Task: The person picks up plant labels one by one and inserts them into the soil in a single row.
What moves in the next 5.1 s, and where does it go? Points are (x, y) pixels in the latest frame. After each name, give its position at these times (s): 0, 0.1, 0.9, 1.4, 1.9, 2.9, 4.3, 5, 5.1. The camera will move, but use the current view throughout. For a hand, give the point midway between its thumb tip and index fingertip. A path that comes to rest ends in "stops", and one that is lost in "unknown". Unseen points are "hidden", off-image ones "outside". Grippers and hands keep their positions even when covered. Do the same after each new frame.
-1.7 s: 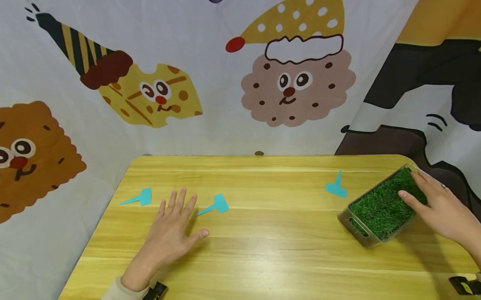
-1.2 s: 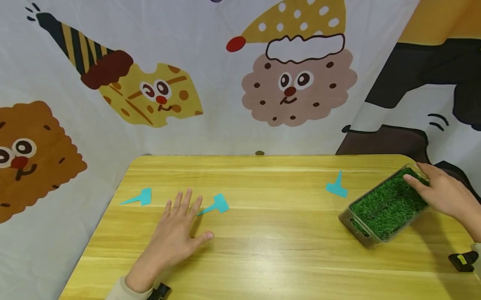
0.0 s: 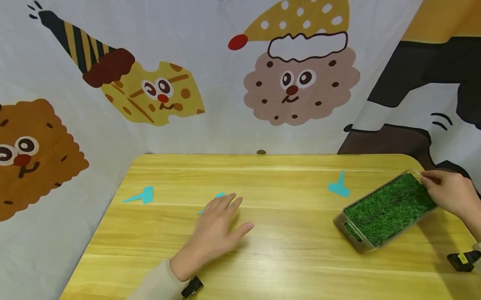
clear tray of artificial grass: (387, 211) (386, 212) (378, 218) (368, 222) (356, 225) (334, 229) (297, 230) (289, 239) (289, 240)
left hand: (248, 211) (252, 212) (290, 233) (306, 237) (307, 243) (280, 239) (239, 231) (230, 238) (230, 240)
right hand: (430, 177) (429, 177) (423, 187) (414, 191) (400, 198) (380, 209) (348, 220) (343, 231) (343, 233)

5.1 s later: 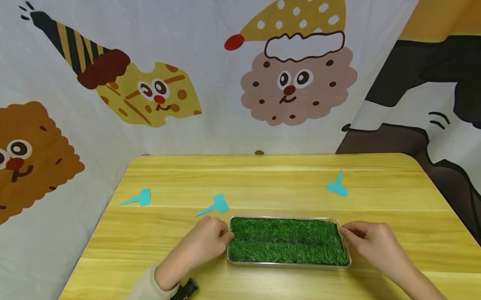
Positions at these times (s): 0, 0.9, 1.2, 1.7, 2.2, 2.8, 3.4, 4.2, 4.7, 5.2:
turquoise T-shaped plant label: (338, 187) (338, 187) (338, 187) (338, 187) (338, 187) (337, 187) (346, 189) (349, 198) stops
right hand: (342, 233) (342, 235) (346, 216) (347, 188) (346, 186) (342, 187) (346, 188) (353, 188) (352, 196) (354, 197)

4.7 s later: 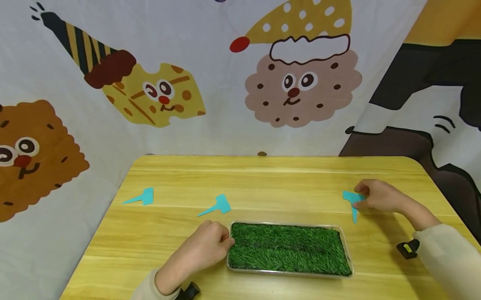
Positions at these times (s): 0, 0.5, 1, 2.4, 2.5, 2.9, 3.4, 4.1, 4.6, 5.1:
turquoise T-shaped plant label: (352, 200) (354, 199) (353, 199) (364, 186) (365, 186) (368, 188) (362, 198) (347, 215) (338, 227) (329, 237)
right hand: (356, 199) (358, 200) (358, 200) (378, 184) (379, 185) (384, 189) (380, 198) (364, 216) (355, 228) (344, 237)

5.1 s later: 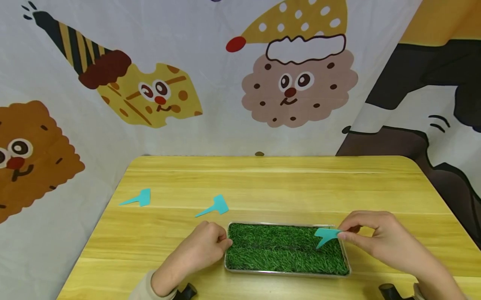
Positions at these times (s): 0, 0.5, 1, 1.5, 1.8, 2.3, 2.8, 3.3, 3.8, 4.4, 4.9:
turquoise T-shaped plant label: (326, 237) (322, 240) (320, 243) stops
left hand: (227, 250) (228, 250) (228, 250) (228, 250) (227, 249) (227, 249) (227, 249) (227, 249) (226, 248) (228, 227) (226, 203)
right hand: (342, 236) (336, 243) (334, 246) (330, 247) (330, 251) (330, 252) (337, 245) (346, 248) stops

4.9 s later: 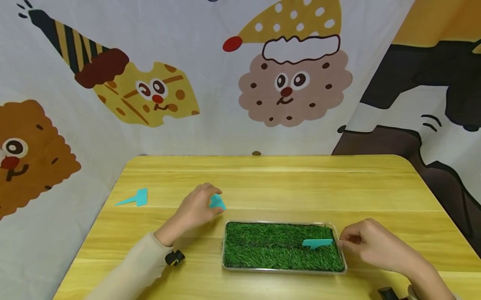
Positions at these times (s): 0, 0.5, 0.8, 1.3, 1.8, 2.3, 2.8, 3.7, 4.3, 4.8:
turquoise T-shaped plant label: (217, 203) (218, 202) (218, 201) (216, 204) (213, 188) (214, 179) (223, 185) (253, 210) (264, 224) (276, 229)
left hand: (224, 202) (224, 203) (223, 203) (220, 202) (212, 183) (210, 175) (217, 184) (245, 212) (257, 226) (269, 229)

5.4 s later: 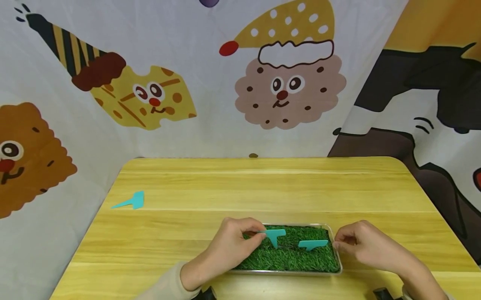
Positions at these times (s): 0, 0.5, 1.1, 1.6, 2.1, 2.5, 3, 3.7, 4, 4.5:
turquoise T-shaped plant label: (273, 235) (274, 239) (277, 242) stops
left hand: (269, 237) (271, 241) (273, 243) (273, 243) (272, 241) (271, 244) (271, 246) (274, 242) (260, 230) (216, 203)

